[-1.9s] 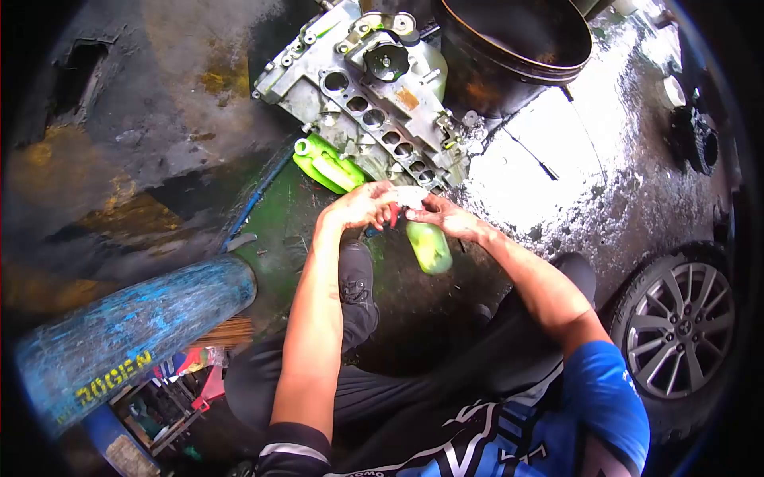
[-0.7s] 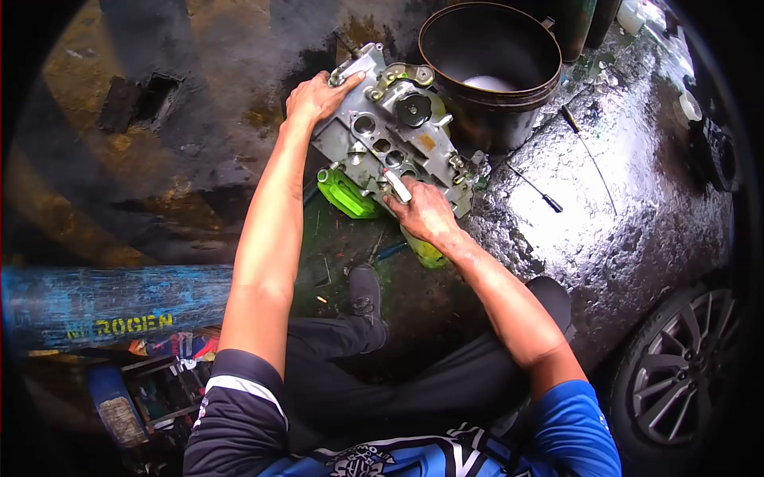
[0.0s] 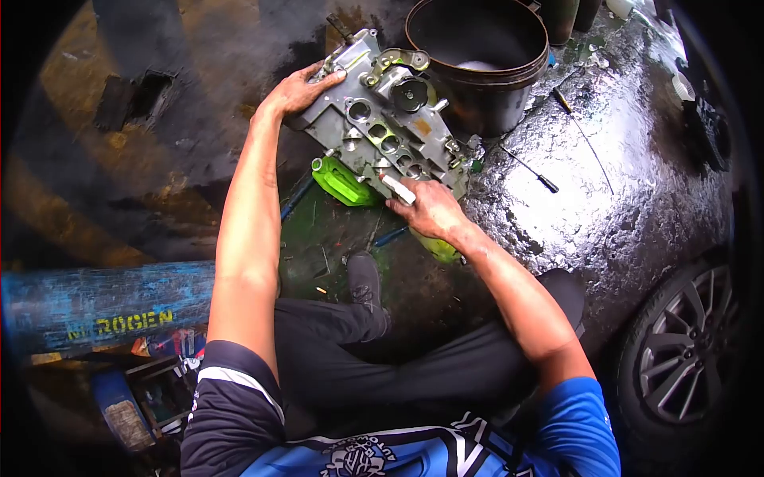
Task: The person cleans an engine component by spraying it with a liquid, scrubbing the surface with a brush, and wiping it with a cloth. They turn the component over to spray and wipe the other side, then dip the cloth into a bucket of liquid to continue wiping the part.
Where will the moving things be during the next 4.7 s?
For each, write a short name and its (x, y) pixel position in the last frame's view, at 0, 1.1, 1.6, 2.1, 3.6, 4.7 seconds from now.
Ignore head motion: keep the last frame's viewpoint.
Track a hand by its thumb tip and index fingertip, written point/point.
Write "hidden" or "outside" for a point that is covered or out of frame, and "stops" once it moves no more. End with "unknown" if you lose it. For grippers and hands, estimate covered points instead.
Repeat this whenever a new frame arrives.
silver engine valve cover: (380, 125) (389, 131) (391, 132) (393, 135) (381, 121) (381, 131)
spray bottle of green liquid: (432, 234) (446, 255) (462, 270) (461, 263) (393, 210) (467, 209)
left hand: (344, 76)/(323, 66) (359, 79)/(326, 70) (361, 70)/(330, 61) (359, 71)/(333, 68) (329, 66)/(335, 78) (352, 67)/(319, 74)
right hand: (393, 203)/(402, 193) (409, 225)/(417, 210) (429, 238)/(439, 226) (435, 233)/(444, 219) (343, 166)/(357, 152) (432, 156)/(444, 153)

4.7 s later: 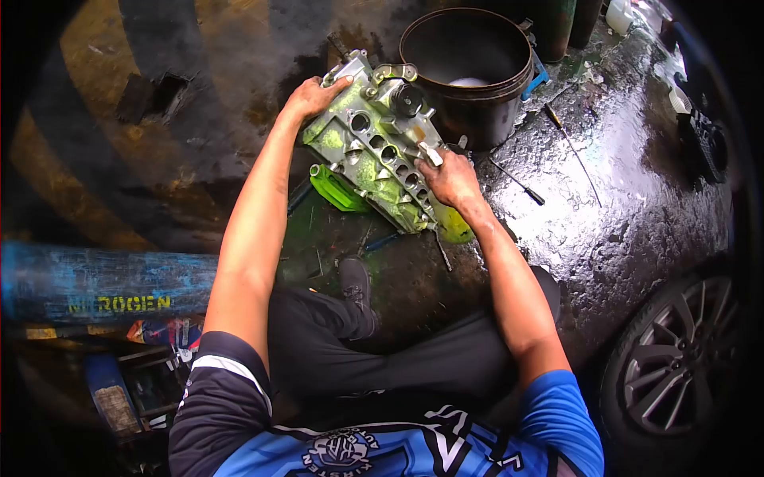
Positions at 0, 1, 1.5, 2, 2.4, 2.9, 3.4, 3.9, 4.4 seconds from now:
spray bottle of green liquid: (449, 212) (479, 235) (463, 235) (477, 256) (474, 272) (498, 229) (543, 181) (556, 178) (555, 174)
small metal-handled brush: (443, 250) (443, 250) (443, 250) (443, 250) (443, 250) (443, 250) (443, 250) (443, 250) (440, 235)
left hand: (351, 81)/(322, 86) (356, 83)/(326, 92) (368, 81)/(338, 85) (359, 95)/(329, 84) (354, 90)/(336, 85) (355, 90)/(340, 86) (352, 89)/(329, 77) (350, 87)/(323, 84) (352, 92)/(336, 95)
right hand: (417, 163)/(430, 162) (454, 190)/(465, 190) (436, 186)/(448, 184) (448, 218)/(462, 215) (443, 238)/(453, 228) (478, 192)/(496, 188) (538, 170)/(554, 171) (557, 172)/(585, 170) (443, 249)/(444, 240)

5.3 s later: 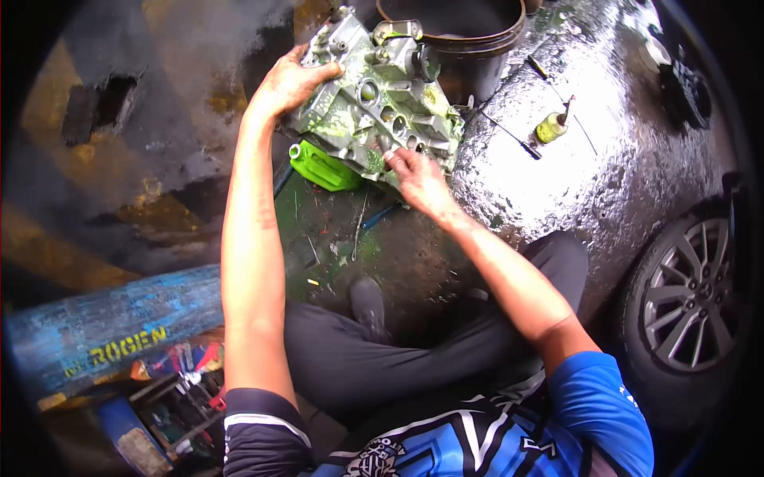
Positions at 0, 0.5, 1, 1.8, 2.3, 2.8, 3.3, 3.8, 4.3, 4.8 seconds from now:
silver engine valve cover: (376, 107) (378, 113) (356, 137) (379, 137) (386, 145) stops
small metal-handled brush: (389, 155) (367, 160) (392, 171) (372, 191) (391, 195) (422, 191) (424, 191) (421, 188) (429, 188) (399, 197)
left hand: (337, 70)/(304, 51) (338, 65)/(326, 57) (335, 89)/(313, 66) (328, 91)/(297, 65) (324, 98)/(293, 77) (311, 114)/(280, 104) (313, 111)/(294, 95) (313, 110)/(293, 92) (313, 111)/(289, 96) (309, 111)/(293, 100)
right hand: (388, 154)/(394, 165) (373, 164)/(378, 176) (394, 171)/(410, 175) (372, 190)/(372, 203) (387, 192)/(385, 206) (424, 194)/(423, 198) (427, 195)/(427, 197) (424, 191)/(430, 191) (430, 189)/(430, 188) (403, 200)/(403, 205)

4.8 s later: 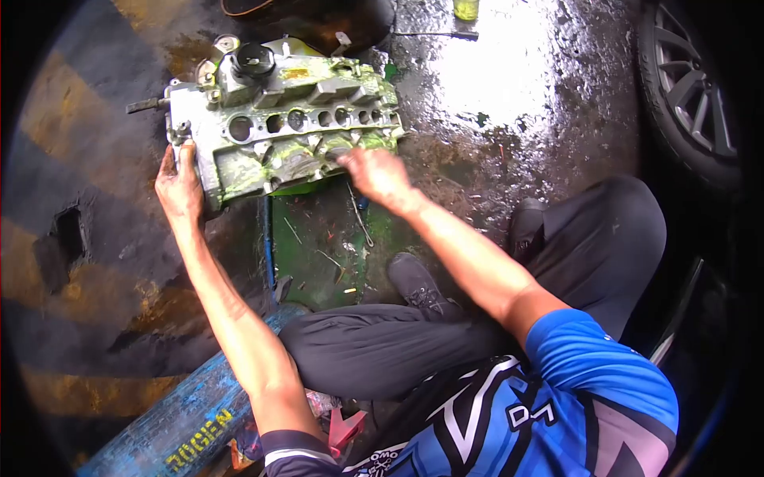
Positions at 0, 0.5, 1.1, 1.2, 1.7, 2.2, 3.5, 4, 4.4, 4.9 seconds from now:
silver engine valve cover: (284, 124) (287, 122) (287, 124) (288, 123) (285, 124) (287, 124) (291, 127) (293, 129) (299, 131) (302, 138)
small metal-handled brush: (340, 159) (378, 143) (392, 147) (393, 146) (391, 154) (396, 149) (388, 159) (380, 169) (366, 160) (406, 149)
left hand: (190, 141)/(183, 144) (187, 145)/(185, 145) (185, 147)/(179, 146) (186, 146)/(177, 148) (184, 145)/(178, 147) (185, 145)/(178, 147) (188, 148)/(186, 153) (194, 155)/(184, 146) (195, 161)/(183, 157) (197, 168)/(198, 170)
right hand: (347, 160)/(355, 165) (377, 143)/(381, 153) (393, 145)/(397, 155) (394, 145)/(398, 154) (392, 152)/(395, 163) (395, 149)/(396, 165) (386, 156)/(383, 169) (381, 165)/(379, 179) (370, 164)/(373, 174) (405, 145)/(403, 160)

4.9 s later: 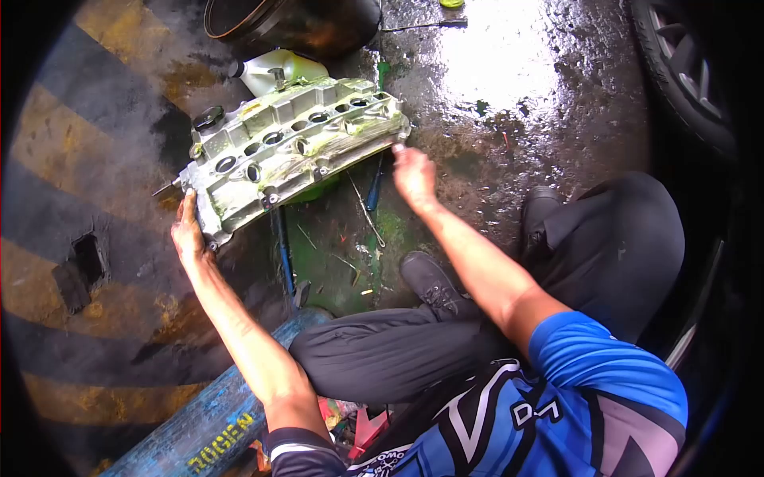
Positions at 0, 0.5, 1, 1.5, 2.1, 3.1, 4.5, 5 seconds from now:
silver engine valve cover: (290, 149) (291, 150) (282, 150) (275, 154) (269, 156) (279, 156) (263, 160) (259, 163)
small metal-handled brush: (398, 148) (410, 121) (393, 135) (323, 178) (320, 169) (297, 186) (234, 240) (237, 234)
left hand: (191, 191)/(195, 191) (196, 192)/(209, 206) (191, 190)/(198, 191) (184, 194)/(193, 195) (184, 197)/(192, 198) (198, 199)/(207, 198) (191, 198)/(194, 201) (191, 199)/(193, 201)
right hand: (394, 144)/(396, 159) (411, 120)/(423, 129) (395, 139)/(406, 135) (327, 176)/(341, 179) (321, 172)/(338, 166) (301, 190)/(314, 199) (232, 236)/(246, 259) (235, 236)/(250, 255)

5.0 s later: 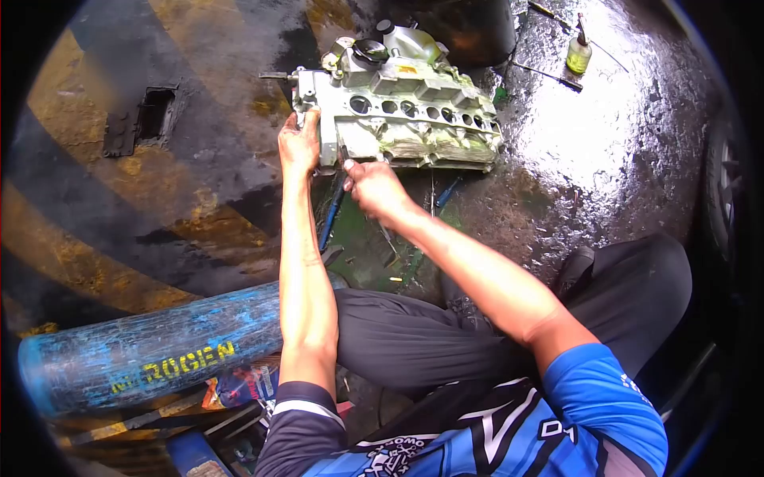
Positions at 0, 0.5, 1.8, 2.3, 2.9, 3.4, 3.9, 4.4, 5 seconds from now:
silver engine valve cover: (394, 114) (407, 122) (414, 120) (416, 120) (406, 118) (407, 117) (404, 112) (390, 108) (367, 107)
small metal-handled brush: (347, 162) (368, 169) (463, 159) (497, 157) (492, 149) (496, 150) (478, 152) (393, 157) (396, 136)
left hand: (317, 109)/(307, 114) (313, 115)/(321, 128) (312, 113)/(317, 131) (311, 113)/(316, 130) (313, 112)/(310, 121) (312, 109)/(312, 116) (306, 109)/(314, 112) (312, 106)/(322, 110) (306, 106)/(316, 101)
right hand: (345, 162)/(349, 188) (369, 165)/(366, 192) (465, 159)/(456, 175) (499, 153)/(492, 166) (490, 148)/(495, 160) (501, 149)/(504, 161) (479, 151)/(484, 160) (400, 159)/(407, 166) (399, 140)/(414, 150)

